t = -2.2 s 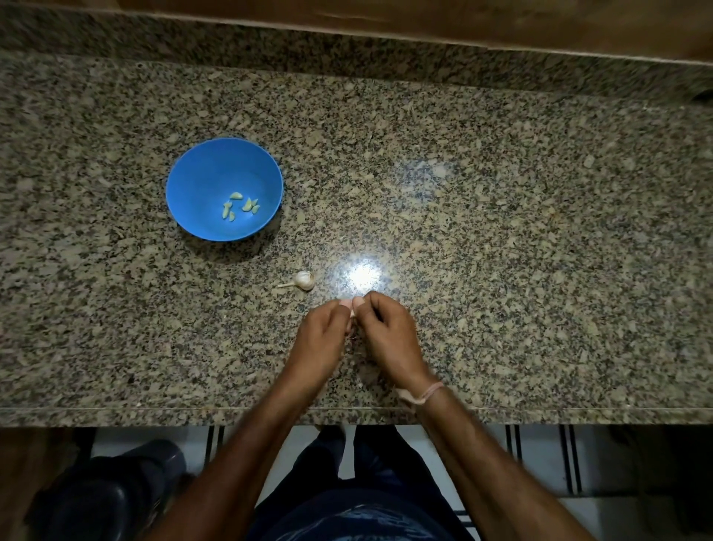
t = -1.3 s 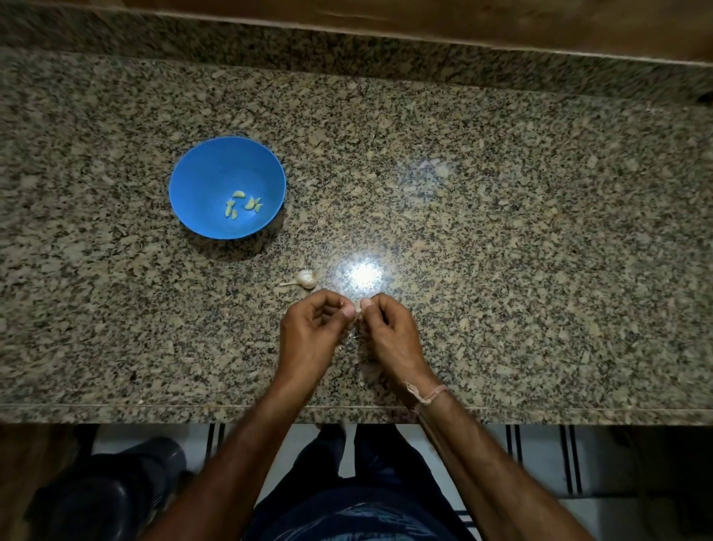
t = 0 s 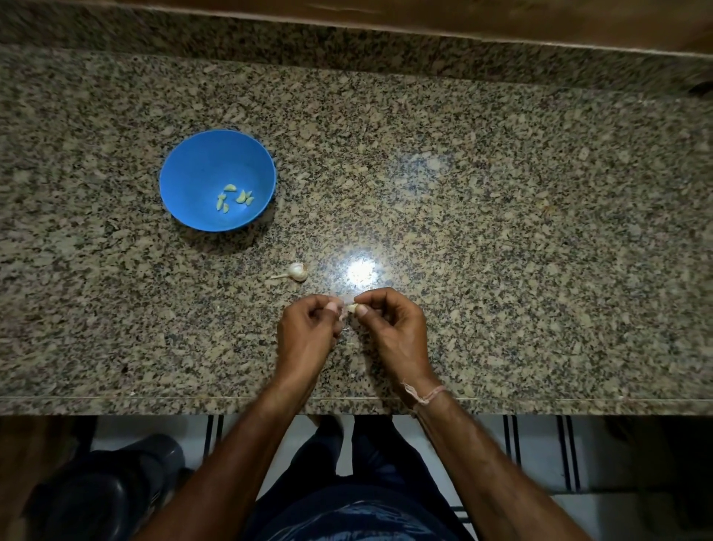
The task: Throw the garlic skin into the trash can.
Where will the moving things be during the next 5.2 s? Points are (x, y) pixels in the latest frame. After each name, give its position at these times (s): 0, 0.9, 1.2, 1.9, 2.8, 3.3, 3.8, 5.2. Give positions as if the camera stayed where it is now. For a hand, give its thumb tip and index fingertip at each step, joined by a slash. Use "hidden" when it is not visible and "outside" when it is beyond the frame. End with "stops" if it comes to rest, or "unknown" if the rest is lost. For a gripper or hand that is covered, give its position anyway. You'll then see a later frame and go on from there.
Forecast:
left hand: (335, 299)/(340, 305) (345, 312)/(346, 317) (343, 311)/(347, 318) (340, 298)/(341, 315) (342, 311)/(338, 307) (338, 297)/(338, 297) (352, 301)/(352, 300) (344, 293)/(353, 308)
right hand: (360, 311)/(360, 302) (361, 311)/(355, 309) (358, 312)/(352, 308) (351, 299)/(356, 320) (360, 305)/(355, 303) (364, 305)/(362, 297) (362, 300)/(362, 297) (362, 296)/(361, 299)

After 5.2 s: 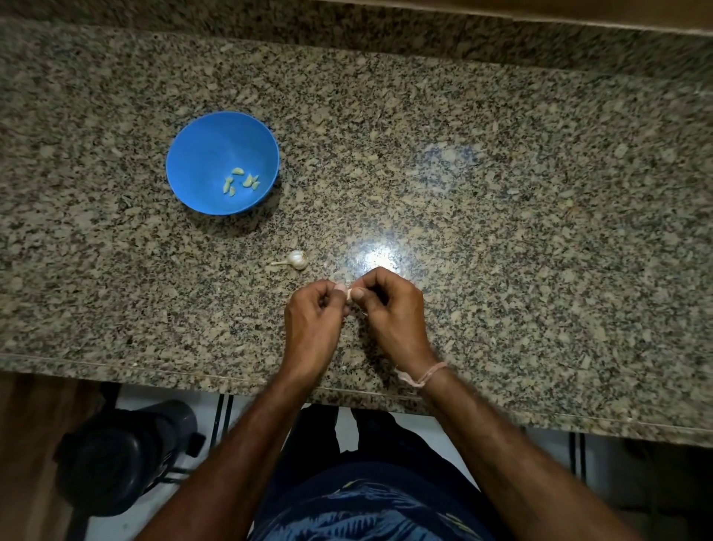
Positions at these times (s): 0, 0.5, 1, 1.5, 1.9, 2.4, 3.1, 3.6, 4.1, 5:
plump garlic clove: (349, 293) (352, 290) (351, 285) (357, 288) (361, 287) (361, 288) (364, 287) (368, 290) (361, 284) (274, 279)
garlic skin scraps: hidden hidden hidden hidden hidden hidden hidden (343, 292) (337, 297) (325, 306)
left hand: (339, 285)/(348, 301) (338, 282)/(349, 303) (338, 281)/(346, 294) (344, 285)/(352, 292) (353, 287)/(349, 283) (355, 289)/(351, 289) (356, 285)/(358, 279) (346, 287)/(351, 273) (352, 282)/(352, 280) (329, 324)/(317, 299)
right hand: (358, 290)/(357, 293) (356, 297)/(352, 282) (352, 294)/(346, 275) (364, 296)/(359, 284) (367, 296)/(362, 281) (365, 294)/(363, 281) (365, 291)/(366, 282) (373, 292)/(368, 283) (366, 290)/(368, 284) (388, 324)/(388, 286)

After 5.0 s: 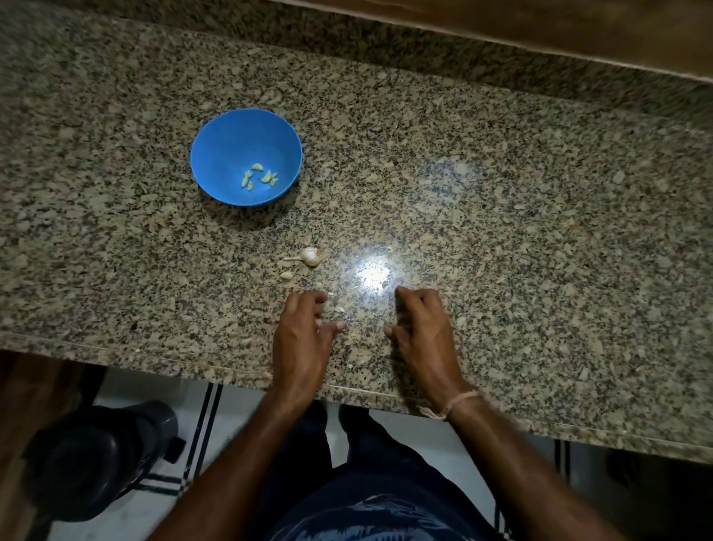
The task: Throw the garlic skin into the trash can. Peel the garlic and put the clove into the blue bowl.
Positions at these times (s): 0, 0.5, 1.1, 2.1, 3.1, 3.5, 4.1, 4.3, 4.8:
garlic skin scraps: (335, 303) hidden hidden hidden hidden hidden (92, 464) outside outside
left hand: (338, 321)/(328, 296) (357, 295)/(349, 271) (363, 282)/(364, 272) (320, 297)/(320, 297) (313, 307)/(310, 308) (311, 315)/(309, 314) (69, 480)/(59, 495) outside outside
right hand: (396, 325)/(398, 288) (423, 282)/(429, 247) (421, 281)/(417, 254) (348, 297)/(334, 274) (333, 296)/(333, 296) (346, 323)/(336, 329) (108, 453)/(83, 467) outside outside

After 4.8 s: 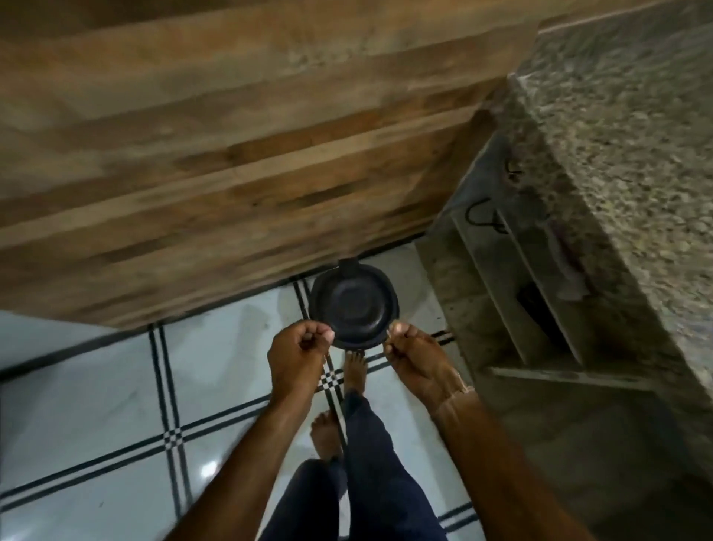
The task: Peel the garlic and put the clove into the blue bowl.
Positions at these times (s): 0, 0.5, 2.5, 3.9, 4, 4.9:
left hand: (329, 332)/(332, 334) (341, 325)/(342, 325) (690, 471)/(683, 431) outside outside outside
right hand: (389, 334)/(386, 329) (354, 325)/(353, 319) outside outside outside outside

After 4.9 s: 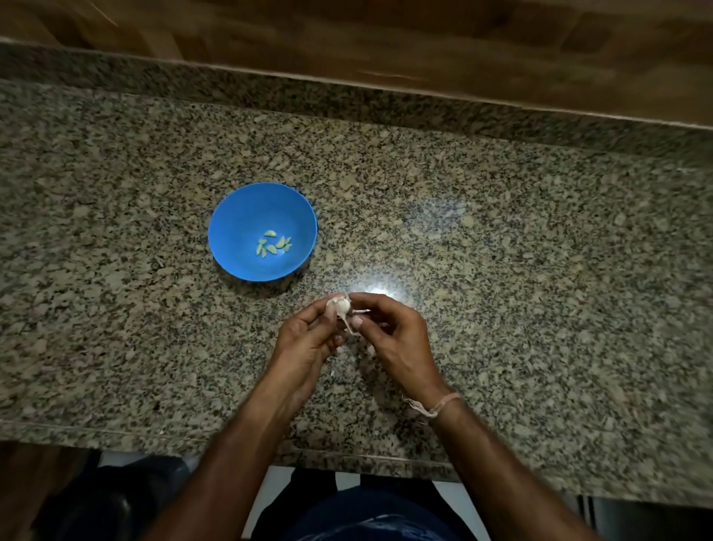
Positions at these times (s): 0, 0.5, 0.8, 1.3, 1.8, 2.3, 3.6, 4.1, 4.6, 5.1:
garlic bulb with stem: (341, 306) (352, 298) (350, 290) (351, 297) (356, 312) (335, 314) stops
left hand: (336, 309)/(345, 298) (342, 301)/(355, 295) (346, 295)/(353, 280) (351, 303)/(352, 283) (355, 317)/(355, 302) (341, 330)/(333, 297) (373, 351)/(379, 356) (366, 360)/(369, 364) (374, 350)/(373, 348) (371, 352)/(372, 351)
right hand: (355, 318)/(354, 296) (362, 303)/(364, 289) (357, 302)/(360, 277) (355, 302)/(355, 283) (366, 312)/(363, 301) (383, 356)/(381, 357) (379, 356)/(380, 351) (390, 352)/(388, 347) (382, 360)/(377, 356) (378, 359)/(381, 356)

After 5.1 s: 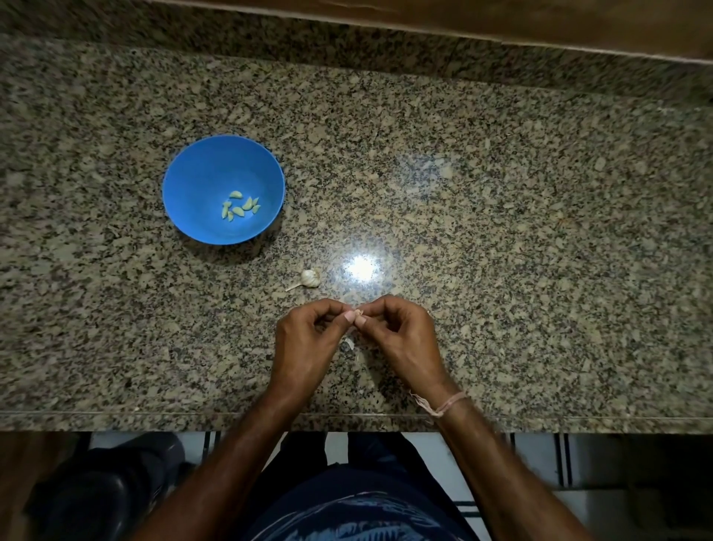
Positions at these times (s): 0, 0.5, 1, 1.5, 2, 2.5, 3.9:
small garlic clove: (356, 315) (352, 320) (358, 323) (365, 310) (381, 302) (366, 319) (363, 314)
left hand: (351, 311)/(351, 310) (347, 317)/(348, 318) (354, 316)/(350, 319) (358, 326)/(360, 331) (361, 331)/(362, 338) (358, 309)/(357, 312) (349, 302)/(351, 312)
right hand: (358, 318)/(361, 316) (362, 319)/(356, 314) (360, 321)/(360, 315) (369, 317)/(368, 309) (381, 309)/(378, 305) (371, 320)/(372, 317) (367, 315)/(365, 309)

